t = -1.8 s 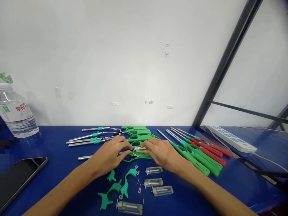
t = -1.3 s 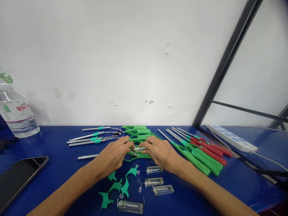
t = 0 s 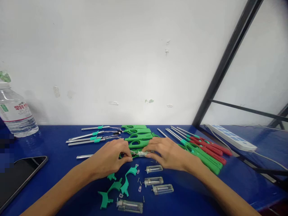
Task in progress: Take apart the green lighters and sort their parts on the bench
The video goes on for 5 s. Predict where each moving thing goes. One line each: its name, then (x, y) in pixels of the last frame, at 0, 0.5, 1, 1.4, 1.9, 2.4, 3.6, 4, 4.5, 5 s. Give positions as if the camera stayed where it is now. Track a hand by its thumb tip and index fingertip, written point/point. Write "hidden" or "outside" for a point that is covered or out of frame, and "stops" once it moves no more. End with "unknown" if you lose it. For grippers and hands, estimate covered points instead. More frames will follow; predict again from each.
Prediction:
clear fuel tank: (143, 154) (146, 162) stops
metal nozzle tube with wires: (90, 156) (102, 152) (99, 150) (98, 147) (90, 143) (82, 140) (80, 146) stops
green casing lower half: (137, 156) (137, 154) (137, 153) (139, 152) (139, 152) (139, 152) stops
green casing upper half: hidden hidden hidden hidden hidden hidden (154, 133) (139, 143) (142, 146) (142, 149)
small pink gas lever: (134, 154) (131, 165) stops
left hand: (133, 157)/(131, 162) (116, 149)/(123, 148) (115, 149)/(119, 152) (117, 146)/(121, 148) (111, 139)/(116, 143) (93, 145)/(99, 146) (122, 139)/(127, 129) (122, 141)/(128, 139) (126, 145)/(130, 142) (125, 151)/(128, 149)
right hand: (146, 155)/(142, 153) (146, 153)/(144, 153) (146, 156)/(148, 156) (147, 156)/(148, 156) (148, 155)/(149, 155) (150, 156)/(150, 155) (160, 133)/(161, 133) (148, 144)/(149, 145) (147, 152)/(148, 144) (147, 155)/(148, 146)

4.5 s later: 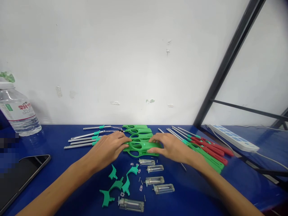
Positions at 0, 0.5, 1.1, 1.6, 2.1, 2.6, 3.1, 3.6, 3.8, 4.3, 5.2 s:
green casing lower half: (142, 153) (142, 152) (142, 152) (143, 150) (143, 149) (143, 148) (144, 148) (144, 148) (144, 148) hidden hidden
green casing upper half: (198, 162) (198, 162) (198, 162) (198, 162) (198, 162) (198, 162) (197, 161) (195, 160) (190, 155) (145, 145) (145, 141)
green casing lower half: hidden hidden hidden hidden hidden hidden hidden (193, 162) (189, 157) (144, 149) (145, 145)
metal nozzle tube with wires: (161, 131) (161, 131) (161, 131) (161, 131) (161, 131) (161, 131) (161, 131) (167, 136) (166, 122) (108, 142) hidden
teal plastic trigger: hidden hidden hidden hidden hidden hidden hidden hidden hidden (141, 148) (144, 139)
left hand: (127, 144)/(131, 142) (126, 151)/(129, 148) (126, 149)/(127, 149) (126, 148)/(129, 147) (125, 148)/(130, 147) (125, 147)/(130, 146) (127, 145)/(130, 146) (128, 144)/(131, 145) (127, 141)/(132, 139) (130, 146)/(140, 141) (130, 143)/(130, 146)
right hand: (148, 151)/(149, 144) (148, 155)/(149, 146) (147, 156)/(149, 147) (149, 152)/(152, 146) (150, 151)/(152, 144) (151, 150)/(152, 143) (166, 133)/(166, 134) (177, 143)/(177, 143) (175, 133)/(175, 131) (143, 153)/(141, 147) (146, 148)/(147, 135)

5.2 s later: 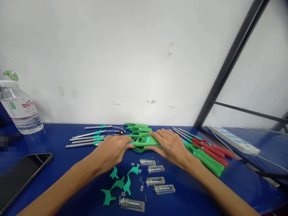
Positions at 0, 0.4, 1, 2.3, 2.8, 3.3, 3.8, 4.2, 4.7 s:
green casing upper half: (148, 141) (148, 141) (148, 140) (148, 143) (146, 143) (146, 143) (148, 138) (164, 138) (178, 168)
teal plastic trigger: (146, 139) (143, 140) (139, 141) (144, 146) (145, 145) (145, 145) (145, 146) (142, 144) (142, 146)
left hand: (132, 143)/(132, 145) (129, 142)/(134, 139) (126, 138)/(132, 135) (133, 144)/(136, 143) (134, 143)/(135, 142) (133, 145)/(132, 145) (134, 145)/(134, 146) (130, 142)/(130, 143) (130, 142)/(131, 144)
right hand: (147, 148)/(149, 135) (149, 145)/(147, 139) (148, 146)/(147, 136) (143, 155)/(144, 142) (144, 151)/(144, 143) (144, 150)/(145, 144) (150, 140)/(148, 135) (164, 131)/(163, 130) (158, 134)/(159, 136)

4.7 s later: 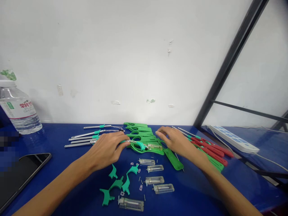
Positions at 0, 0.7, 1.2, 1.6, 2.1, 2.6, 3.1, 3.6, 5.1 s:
metal nozzle tube with wires: (101, 141) (104, 143) (105, 141) (105, 141) (108, 141) (108, 140) (109, 139) (108, 140) (104, 148)
clear fuel tank: (154, 147) (153, 142) (151, 141) (151, 141) (150, 141) (149, 141) (150, 141) (150, 142) (150, 139)
left hand: (129, 142)/(129, 143) (129, 141)/(135, 136) (127, 141)/(134, 140) (126, 141)/(131, 139) (128, 140)/(130, 138) (127, 137)/(127, 137) (127, 136)/(128, 136) (126, 136)/(128, 136) (131, 138)/(132, 140)
right hand: (157, 134)/(158, 136) (148, 144)/(145, 140) (150, 141)/(145, 140) (150, 140)/(146, 139) (148, 142)/(144, 140) (148, 141)/(143, 139) (149, 140)/(143, 139) (150, 140)/(143, 137) (149, 142)/(143, 136)

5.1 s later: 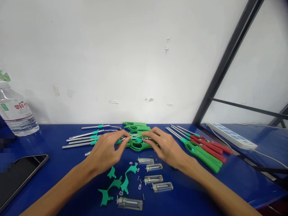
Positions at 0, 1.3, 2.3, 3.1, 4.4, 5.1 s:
metal nozzle tube with wires: (101, 148) (111, 144) (110, 145) (110, 146) (110, 146) (101, 149)
teal plastic trigger: (138, 140) (138, 140) (138, 141) (137, 145) (136, 148) (132, 157)

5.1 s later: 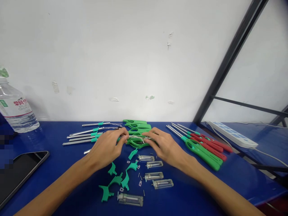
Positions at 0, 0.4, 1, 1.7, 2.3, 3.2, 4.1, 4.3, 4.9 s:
green casing upper half: hidden hidden (173, 161) (173, 161) (173, 161) (173, 161) (173, 161) (172, 158) (170, 154)
green casing lower half: (143, 142) (142, 140) (143, 132) (142, 138) (142, 146) (146, 130) (134, 127) (135, 127) (138, 126)
metal nozzle tube with wires: (101, 146) (96, 137) (72, 124) (82, 138) (73, 147) stops
clear fuel tank: (148, 138) (148, 135) (153, 130) (149, 135) (144, 142) (157, 126) (155, 132) (149, 150) (149, 151)
small pink gas lever: hidden hidden hidden hidden (137, 141) (127, 156) stops
left hand: (128, 135)/(127, 141) (122, 130)/(123, 133) (97, 116)/(96, 121) (104, 141)/(104, 141) (133, 143)/(132, 142) (128, 153)/(128, 161) (115, 132)/(118, 126) (116, 133)/(119, 127) (120, 133)/(121, 126)
right hand: (147, 140)/(141, 136) (148, 138)/(141, 133) (153, 130)/(148, 129) (148, 137)/(141, 132) (142, 147)/(138, 142) (156, 128)/(152, 126) (152, 133)/(150, 135) (146, 151)/(144, 150) (163, 141)/(169, 141)

